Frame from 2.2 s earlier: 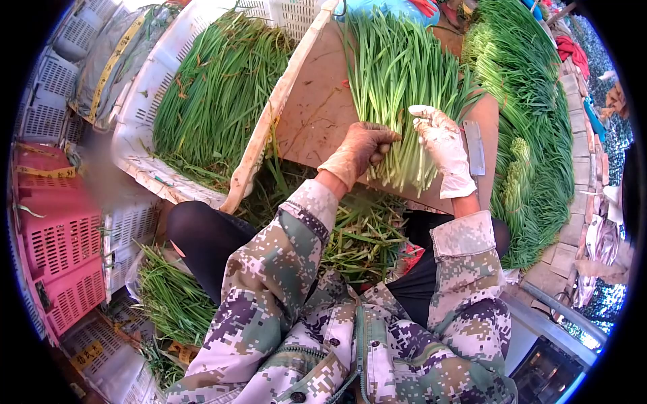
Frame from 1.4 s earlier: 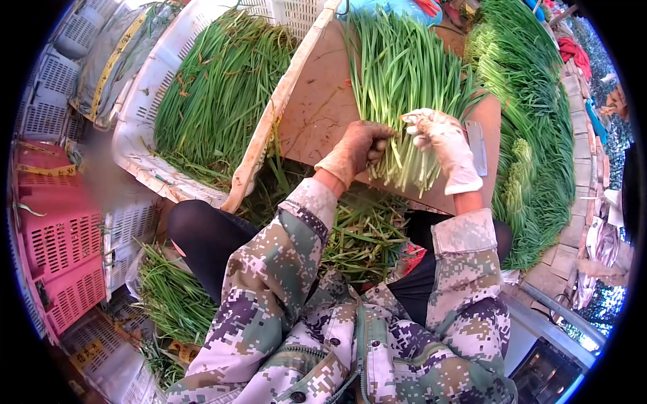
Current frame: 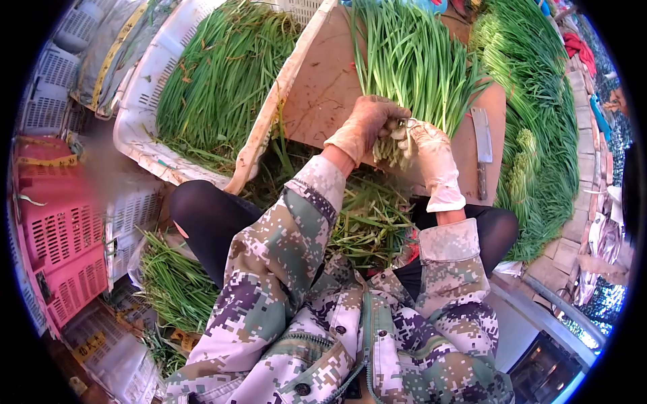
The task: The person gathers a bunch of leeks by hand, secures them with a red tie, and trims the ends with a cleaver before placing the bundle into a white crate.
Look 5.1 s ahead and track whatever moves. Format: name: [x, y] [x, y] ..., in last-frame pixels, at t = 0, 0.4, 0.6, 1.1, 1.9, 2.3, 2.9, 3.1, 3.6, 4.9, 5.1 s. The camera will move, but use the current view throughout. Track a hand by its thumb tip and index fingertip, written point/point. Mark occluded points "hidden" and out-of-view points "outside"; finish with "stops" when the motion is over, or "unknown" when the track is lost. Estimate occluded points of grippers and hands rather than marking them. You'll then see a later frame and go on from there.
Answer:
bunch of green leeks: [412, 77] [415, 80] [417, 83] [423, 88] [413, 82] [410, 72] [413, 72] stops
left hand: [404, 107]/[404, 111] [398, 104]/[397, 108] [403, 110]/[399, 113] [384, 107]/[375, 105] [365, 175]/[356, 172] [345, 185]/[325, 178] [412, 106]/[425, 92] [412, 109]/[424, 92] stops
right hand: [410, 120]/[399, 127] [395, 185]/[390, 197] [383, 234]/[386, 234] [387, 233]/[385, 231] [414, 146]/[411, 142] [387, 126]/[387, 119] [392, 138]/[393, 137] [384, 200]/[387, 201] [404, 155]/[406, 141] [401, 164]/[404, 163] [396, 145]/[398, 137]

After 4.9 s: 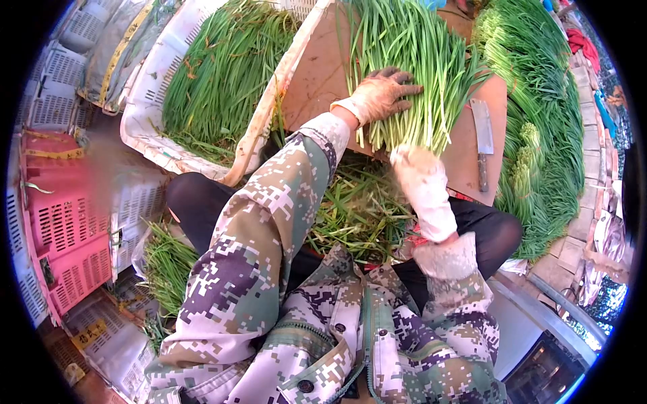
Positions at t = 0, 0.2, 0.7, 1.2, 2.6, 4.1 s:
right hand: [398, 155]/[401, 154] [394, 136]/[396, 129] [395, 141]/[401, 123] [381, 184]/[384, 186] [400, 157]/[399, 151] [411, 135]/[408, 130]

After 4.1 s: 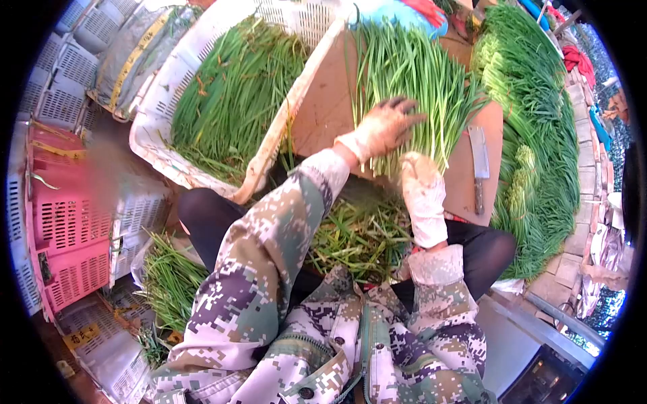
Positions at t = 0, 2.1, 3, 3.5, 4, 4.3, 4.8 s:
single leek stalk: hidden hidden hidden [406, 38] [404, 52] [406, 52] hidden
left hand: [410, 132]/[426, 114] [418, 146]/[414, 116] stops
right hand: [410, 161]/[408, 157] [415, 28]/[421, 31] [436, 4]/[430, 7] [415, 44]/[412, 51] [406, 65]/[413, 68] [411, 67]/[415, 63] [475, 30]/[470, 29]

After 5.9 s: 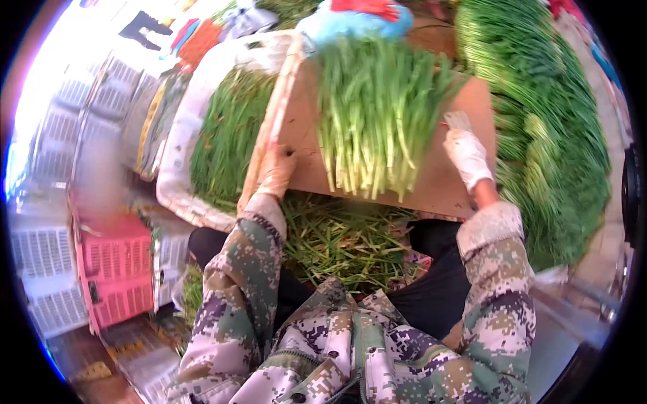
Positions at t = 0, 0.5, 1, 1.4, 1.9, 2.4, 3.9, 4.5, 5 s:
red string tie: [443, 124] [443, 124] [443, 124] [443, 124] [443, 124] [308, 106] hidden hidden hidden
steel cleaver with wooden handle: [460, 129] [467, 147] [479, 146] stops
left hand: [298, 149]/[294, 148] [302, 136]/[299, 134] [323, 142]/[321, 141] [338, 142]/[338, 135] [330, 136]/[333, 132] [320, 114]/[321, 101] [320, 122]/[317, 122] [326, 120]/[323, 120] [328, 124]/[328, 122]
right hand: [449, 137]/[451, 128] [458, 169]/[467, 160] [470, 161]/[478, 158] [442, 125]/[443, 118] [436, 155]/[435, 155] [440, 151]/[438, 150] [418, 130]/[421, 129] [411, 123]/[414, 126] [411, 127]/[410, 126]

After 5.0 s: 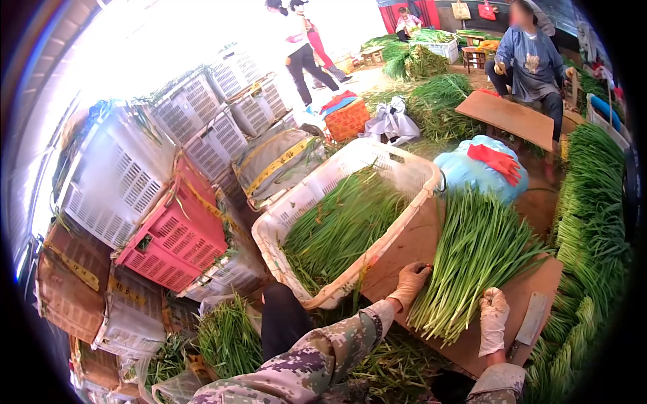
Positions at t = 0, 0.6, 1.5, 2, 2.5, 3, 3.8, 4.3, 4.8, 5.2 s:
bunch of green leeks: [469, 263] [469, 263] [469, 263] [476, 261] [481, 288] [474, 282] stops
red string tie: hidden hidden [430, 270] [449, 249] [437, 283] stops
left hand: [429, 265]/[429, 263] [424, 266]/[427, 264] [430, 266]/[429, 265] [450, 243]/[441, 244] [440, 279]/[435, 279] [433, 276]/[433, 273] [436, 276]/[433, 273] [436, 279]/[434, 277] [431, 281]/[434, 278] [436, 278]/[434, 277]
right hand: [488, 293]/[488, 292] [487, 295]/[487, 294] [488, 290]/[487, 288] [440, 289]/[440, 284] [436, 300]/[432, 301] [438, 281]/[437, 286] stops

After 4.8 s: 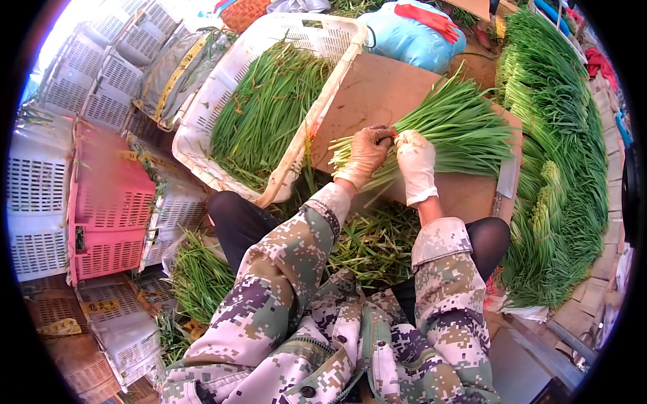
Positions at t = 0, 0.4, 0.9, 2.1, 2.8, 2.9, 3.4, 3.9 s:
bunch of green leeks: [435, 134] [441, 132] [441, 130] [451, 134] [445, 151] [439, 150] [431, 141] [426, 145]
red string tie: [393, 134] [397, 131] [395, 137] hidden hidden hidden [386, 159] [389, 155]
left hand: [390, 136]/[393, 131] [398, 128]/[394, 130] [395, 129]/[391, 128] [405, 141]/[403, 141] [385, 155]/[385, 120] [376, 151]/[368, 117] [381, 168]/[369, 113] [338, 149]/[332, 144]
right hand: [398, 133]/[401, 139] [399, 133]/[400, 140] [397, 139]/[400, 140] [398, 148]/[391, 145] [388, 157]/[387, 157] [388, 175]/[389, 177] [399, 181]/[391, 193] [416, 171]/[406, 175]

